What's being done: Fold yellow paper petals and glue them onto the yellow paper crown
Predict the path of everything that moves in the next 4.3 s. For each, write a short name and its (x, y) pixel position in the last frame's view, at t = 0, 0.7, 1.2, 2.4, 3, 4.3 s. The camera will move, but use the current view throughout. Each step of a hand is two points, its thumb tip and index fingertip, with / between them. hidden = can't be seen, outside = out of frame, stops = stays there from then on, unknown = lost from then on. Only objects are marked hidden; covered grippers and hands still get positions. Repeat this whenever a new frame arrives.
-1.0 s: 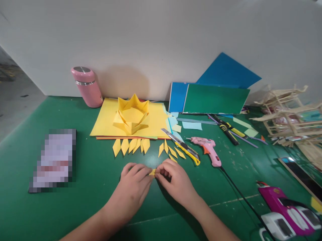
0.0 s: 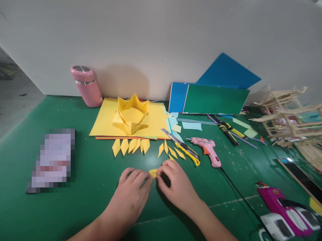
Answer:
small yellow paper petal: (153, 173) (153, 174) (153, 173) (153, 172) (155, 172) (152, 184)
left hand: (148, 183)/(154, 183) (145, 184)/(157, 182) (146, 184)/(156, 184) (147, 182)/(155, 182) (144, 182)/(158, 181) (155, 180)/(150, 182)
right hand: (160, 175)/(158, 180) (160, 172)/(159, 176) (160, 173)/(159, 177) (158, 173)/(158, 176) (160, 173)/(151, 168) (152, 181)/(157, 185)

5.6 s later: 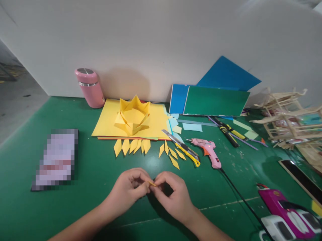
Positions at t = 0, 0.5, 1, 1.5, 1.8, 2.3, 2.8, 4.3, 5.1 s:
left hand: (151, 184)/(151, 189) (154, 184)/(151, 188) (153, 176)/(150, 182) (156, 181)/(149, 185) (158, 180)/(151, 185) (158, 180)/(151, 187) (157, 177)/(151, 184) (159, 182)/(153, 185) (157, 177)/(150, 181)
right hand: (153, 184)/(155, 191) (152, 186)/(158, 191) (149, 185)/(159, 190) (153, 179)/(157, 184) (156, 179)/(157, 185) (158, 182)/(153, 187) (159, 186)/(149, 184) (154, 184)/(159, 188) (153, 179)/(156, 182)

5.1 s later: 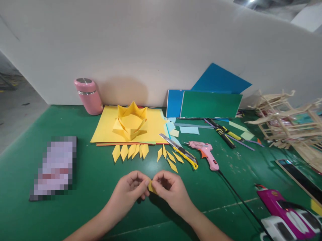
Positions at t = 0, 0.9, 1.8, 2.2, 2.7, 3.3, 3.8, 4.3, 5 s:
small yellow paper petal: (151, 187) (147, 179) (144, 178) (144, 178) (143, 180) (145, 179) (145, 181) (146, 182) (144, 176)
left hand: (156, 181)/(149, 186) (152, 176)/(144, 180) (148, 177)/(141, 185) (148, 174)/(142, 184) (147, 173)/(141, 183) (147, 174)/(143, 184) (145, 175)/(144, 187) (149, 175)/(143, 186) (146, 173)/(141, 182)
right hand: (151, 183)/(155, 187) (146, 173)/(149, 177) (148, 176)/(147, 183) (149, 180)/(143, 184) (149, 181)/(142, 181) (148, 178)/(150, 184) (146, 180)/(151, 186) (146, 180)/(150, 186) (145, 181)/(142, 185)

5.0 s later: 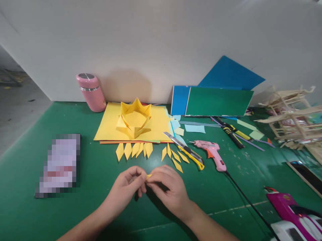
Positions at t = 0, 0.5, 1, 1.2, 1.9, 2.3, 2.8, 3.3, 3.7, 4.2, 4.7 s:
left hand: (150, 174)/(145, 182) (151, 174)/(144, 182) (153, 177)/(147, 186) (153, 182)/(151, 183) (152, 180)/(151, 180) (152, 179)/(151, 183) (152, 179)/(149, 185) (152, 177)/(146, 184) (150, 181)/(148, 187) (151, 173)/(145, 181) (152, 181)/(149, 187)
right hand: (150, 182)/(147, 185) (152, 178)/(147, 183) (156, 177)/(152, 182) (157, 176)/(153, 181) (157, 176)/(149, 181) (155, 178)/(152, 183) (154, 177)/(153, 178) (152, 177)/(159, 177) (151, 178)/(160, 177) (152, 173)/(156, 167) (155, 176)/(153, 181)

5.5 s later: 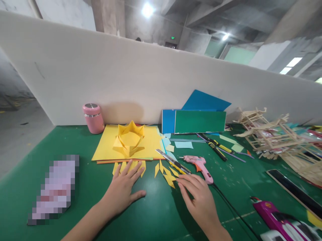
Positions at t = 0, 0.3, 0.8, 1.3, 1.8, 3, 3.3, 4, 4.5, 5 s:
small yellow paper petal: (157, 169) (157, 169) (157, 169) (157, 169) (157, 169) (157, 169) (157, 169) (155, 171) (152, 172) (150, 173)
bunch of large yellow paper petals: (129, 169) (135, 185) (162, 228) (170, 226) (178, 219) stops
yellow paper crown: (130, 140) (130, 140) (130, 140) (130, 140) (130, 140) (130, 157) (133, 156) stops
pink hot glue gun: (199, 165) (199, 165) (198, 163) (206, 160) (196, 160) (192, 175) (195, 173) (197, 172) (195, 169) (196, 175)
left hand: (146, 190)/(146, 168) (149, 220)/(151, 187) outside outside/(176, 211) (141, 181)/(141, 162) (135, 178)/(138, 171) (136, 175)/(138, 167) (155, 173)/(162, 165) (158, 178)/(158, 173) (156, 174)/(154, 182)
right hand: (180, 184)/(174, 182) (196, 175)/(192, 169) (202, 168)/(200, 168) (208, 164)/(203, 165) (199, 169)/(196, 162) (187, 183)/(184, 180) (189, 181)/(187, 179) (190, 178)/(190, 179) (185, 177)/(189, 182) (184, 181)/(187, 192)

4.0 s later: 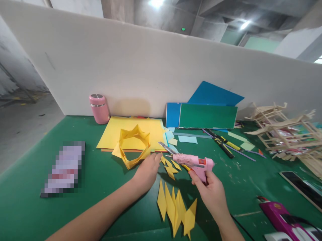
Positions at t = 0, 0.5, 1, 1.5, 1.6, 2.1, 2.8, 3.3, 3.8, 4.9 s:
small yellow paper petal: (154, 161) (151, 160) (148, 161) (146, 163) (146, 163) (146, 165) (145, 165) (144, 164) (143, 162) (138, 156)
pink hot glue gun: (198, 164) (195, 160) (196, 166) (186, 177) (183, 176) (181, 177) (182, 177) (182, 177) (183, 177) (193, 157)
left hand: (156, 164)/(163, 157) (156, 166)/(157, 162) (154, 162)/(152, 170) (149, 158)/(147, 167) (149, 159)/(146, 168) (149, 159)/(143, 172) (148, 158)/(143, 169) (146, 158)/(142, 169) (146, 155)/(137, 168) (137, 150)/(140, 154)
right hand: (190, 170)/(191, 172) (184, 167)/(189, 174) (184, 173)/(187, 184) (181, 180)/(173, 180) (179, 181)/(171, 178) (176, 183)/(168, 178) (176, 184)/(167, 180) (175, 184)/(165, 179) (176, 183)/(168, 182) (194, 159)/(196, 164)

